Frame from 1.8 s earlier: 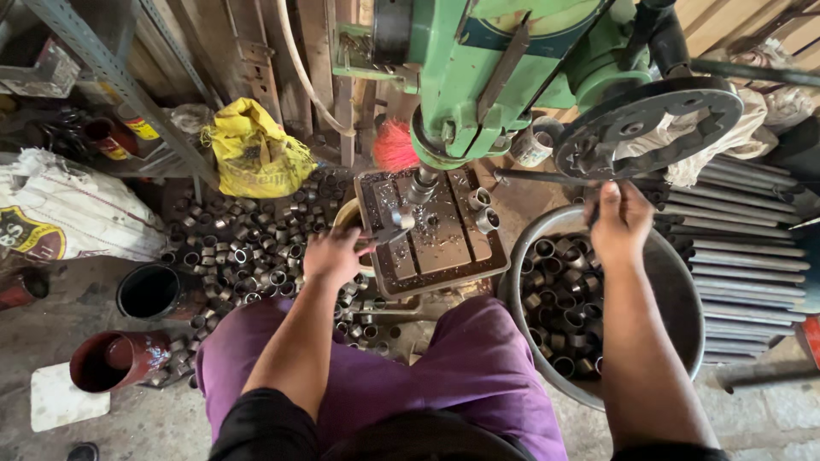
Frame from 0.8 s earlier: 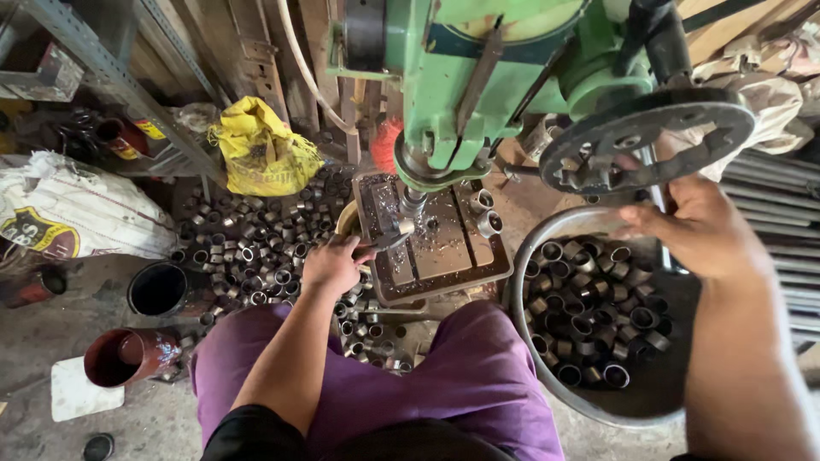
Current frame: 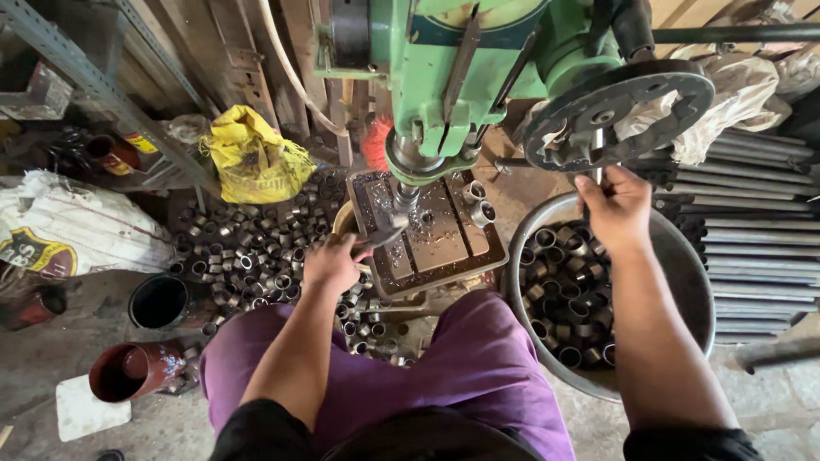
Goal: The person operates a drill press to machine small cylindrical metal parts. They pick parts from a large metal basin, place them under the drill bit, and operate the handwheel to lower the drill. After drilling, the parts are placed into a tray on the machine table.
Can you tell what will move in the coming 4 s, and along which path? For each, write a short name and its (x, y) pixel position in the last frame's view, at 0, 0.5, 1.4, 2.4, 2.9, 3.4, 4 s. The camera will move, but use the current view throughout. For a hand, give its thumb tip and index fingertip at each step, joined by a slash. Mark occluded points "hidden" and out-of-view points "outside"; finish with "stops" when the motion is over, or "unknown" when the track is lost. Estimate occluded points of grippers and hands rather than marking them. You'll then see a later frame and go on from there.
red-handled pliers: (377, 239) (376, 241) (293, 259) (415, 280) (419, 286) (421, 283) (370, 244)
black drill press handwheel with feed handles: (610, 117) (602, 115) (602, 115) (602, 115) (602, 115) (602, 115) (592, 124)
short steel sleeve: hidden hidden hidden (492, 265) (450, 269) (447, 266) (391, 224)
left hand: (356, 259)/(351, 242) (352, 263)/(348, 247) (294, 273)/(264, 249) (374, 309)/(393, 295) (378, 312)/(403, 302) (374, 307)/(393, 292) (361, 256)/(347, 246)
right hand: (582, 179)/(583, 185) (656, 210)/(801, 166) (588, 308)/(591, 295) (498, 278)/(498, 253) (457, 288)/(453, 257) (461, 285)/(460, 245) (720, 141)/(745, 112)

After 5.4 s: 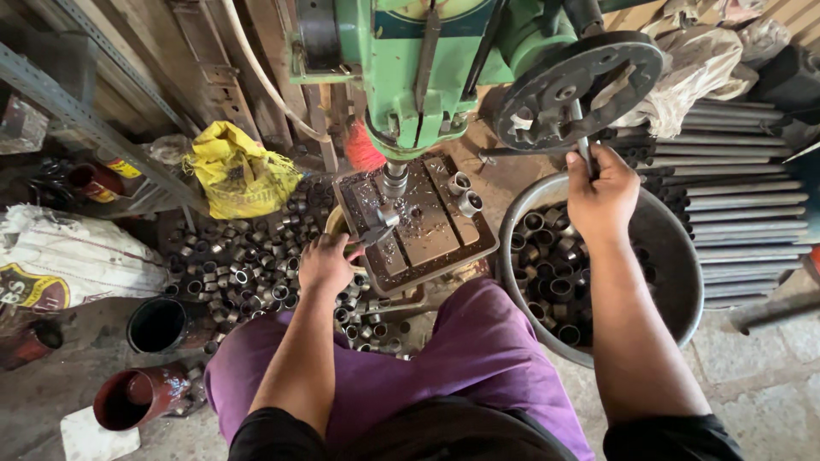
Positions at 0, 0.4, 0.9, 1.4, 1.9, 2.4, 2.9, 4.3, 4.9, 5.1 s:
red-handled pliers: (369, 237) (369, 238) (370, 240) (369, 240) (369, 242) (371, 243) (371, 241) (359, 239) (299, 256) (338, 253)
black drill press handwheel with feed handles: (573, 93) (574, 96) (577, 95) (577, 94) (577, 96) (581, 108) (573, 99) (577, 80) stops
left hand: (361, 249)/(346, 240) (360, 250)/(343, 245) (362, 251)/(343, 243) (361, 250)/(343, 245) (360, 252)/(346, 249) (361, 254)/(346, 247) (363, 254)/(345, 248) (340, 261)/(338, 244) (298, 291)/(283, 275) (328, 289)/(332, 278)
right hand: (573, 155)/(577, 155) (565, 155)/(568, 151) (564, 154)/(569, 152) (562, 150)/(564, 157) (576, 114)/(551, 124) (599, 14)/(575, 6) (586, 162)/(588, 164) (683, 216)/(779, 185) (569, 281)/(571, 267) (561, 266)/(565, 265)

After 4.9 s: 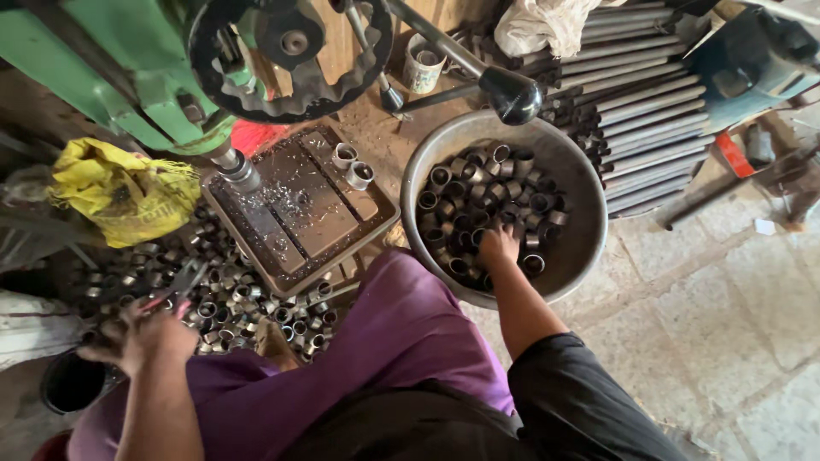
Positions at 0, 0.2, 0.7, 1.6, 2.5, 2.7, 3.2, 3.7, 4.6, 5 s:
red-handled pliers: (181, 286) (220, 275) (314, 272) (299, 284) (260, 254) stops
black drill press handwheel with feed handles: (292, 44) (292, 44) (292, 44) (292, 44) (380, 64) (378, 60) (387, 59) (387, 56) (395, 54) (388, 57)
short steel sleeve: hidden (468, 236) (369, 231) (334, 247) (273, 228) stops
left hand: (187, 323)/(168, 310) (215, 316)/(219, 302) (276, 315)/(295, 298) (282, 318)/(286, 310) (251, 272)/(242, 260) stops
right hand: (483, 242)/(484, 228) (471, 230)/(476, 228) (384, 214)/(370, 215) (326, 255)/(334, 226) (416, 134)/(409, 124) (434, 125)/(429, 121) (411, 131)/(412, 134) (411, 134)/(412, 136) (407, 128)/(409, 121) (399, 126)/(404, 128)

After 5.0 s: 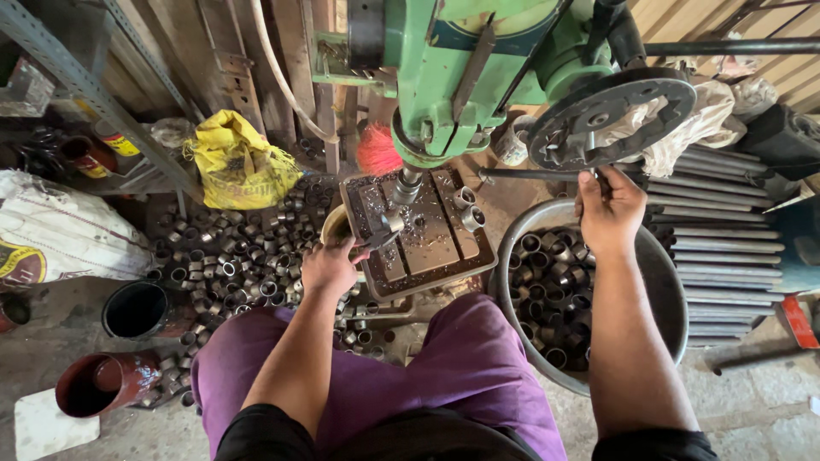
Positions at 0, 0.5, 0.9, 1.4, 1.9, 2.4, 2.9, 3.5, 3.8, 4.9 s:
red-handled pliers: (375, 239) (375, 240) (372, 241) (375, 238) (374, 237) (375, 238) (376, 241) (329, 250) (288, 267) (416, 286)
short steel sleeve: (393, 222) (394, 221) (392, 223) (394, 222) (392, 220) (395, 220) (395, 221) (352, 229) hidden hidden
left hand: (365, 253)/(358, 240) (366, 253)/(352, 252) (361, 254)/(351, 247) (362, 252)/(351, 240) (364, 250)/(348, 239) (365, 250)/(350, 238) (354, 263)/(352, 240) (312, 278)/(309, 264) (292, 295)/(275, 273) (378, 300)/(383, 297)
right hand: (582, 174)/(579, 176) (599, 136)/(584, 140) (666, 33)/(652, 30) (602, 194)/(602, 184) (604, 183)/(597, 180) (642, 174)/(651, 160) (697, 204)/(816, 180) (547, 295)/(549, 283) (530, 291)/(532, 273) (461, 252)/(453, 278)

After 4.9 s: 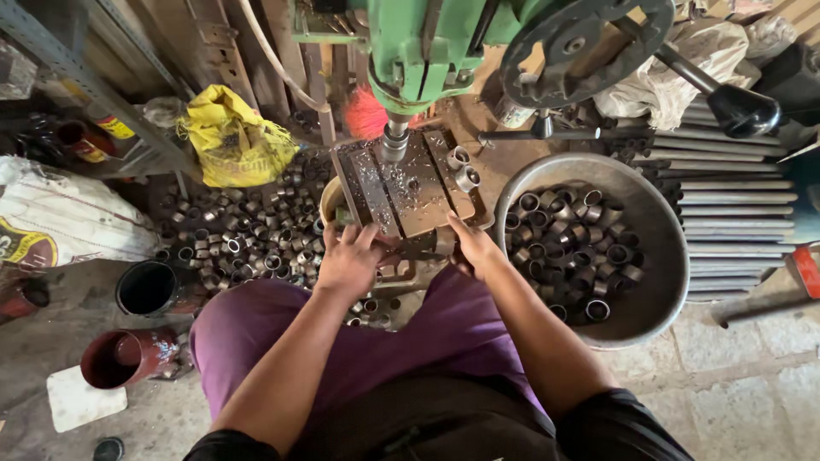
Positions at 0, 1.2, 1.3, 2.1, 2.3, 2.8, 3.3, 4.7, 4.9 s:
red-handled pliers: (407, 247) (375, 202) stops
black drill press handwheel with feed handles: (579, 45) (609, 63) (600, 60) (600, 61) (596, 58) (596, 61) (600, 60) (610, 58) (612, 62)
short steel sleeve: (446, 239) (392, 185) stops
left hand: (370, 261)/(375, 259) (366, 215)/(352, 203) (364, 214)/(354, 201) (363, 214)/(352, 199) (365, 213)/(352, 199) (366, 214)/(354, 204) stops
right hand: (453, 212)/(446, 239) (594, 136)/(597, 121) (596, 138)/(595, 130) (599, 134)/(595, 129) (603, 134)/(599, 132) (588, 132)/(587, 127) (585, 131)/(589, 126) (587, 119)/(575, 140) (599, 108)/(574, 136)

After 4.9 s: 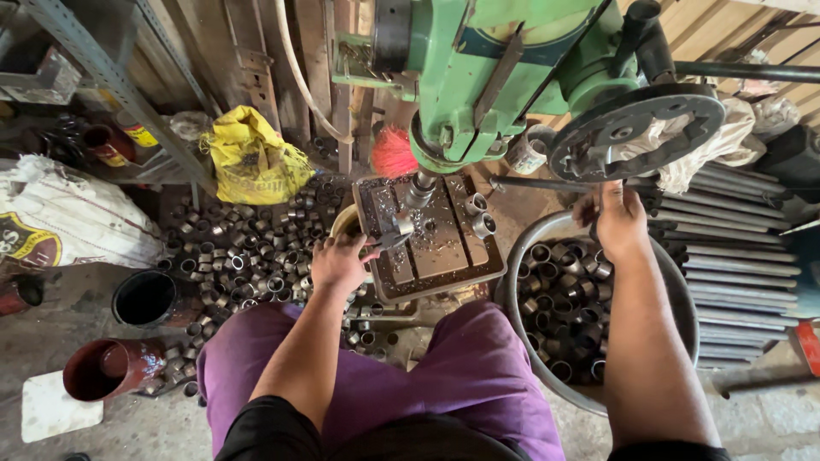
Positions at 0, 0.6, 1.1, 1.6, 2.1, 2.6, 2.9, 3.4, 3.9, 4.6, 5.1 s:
red-handled pliers: (386, 241) (385, 241) (382, 243) (381, 240) (380, 241) (382, 239) (382, 238) (359, 261) (300, 255) (370, 249) (459, 286)
black drill press handwheel with feed handles: (629, 133) (631, 134) (625, 144) (614, 138) (608, 135) (617, 127) (639, 123) stops
short steel sleeve: (404, 224) (403, 225) (400, 227) (399, 225) (399, 225) (401, 222) (402, 222) (379, 242) hidden hidden hidden
short steel sleeve: hidden hidden hidden hidden hidden hidden hidden hidden hidden (559, 254) (504, 271)
left hand: (376, 253)/(364, 240) (376, 254)/(364, 245) (365, 254)/(358, 234) (371, 253)/(358, 237) (373, 253)/(357, 238) (374, 252)/(361, 240) (371, 250)/(358, 239) (327, 284)/(335, 264) (293, 278)/(281, 256) (342, 290)/(352, 274) (419, 327)/(426, 318)
right hand: (614, 173)/(586, 196) (639, 125)/(611, 116) (758, 66)/(716, 47) (624, 211)/(622, 195) (612, 208)/(608, 185) (687, 227)/(782, 200) (655, 245)/(814, 236) (543, 272)/(546, 259) (523, 274)/(528, 262) (579, 259)/(564, 250) (514, 278)/(521, 265)

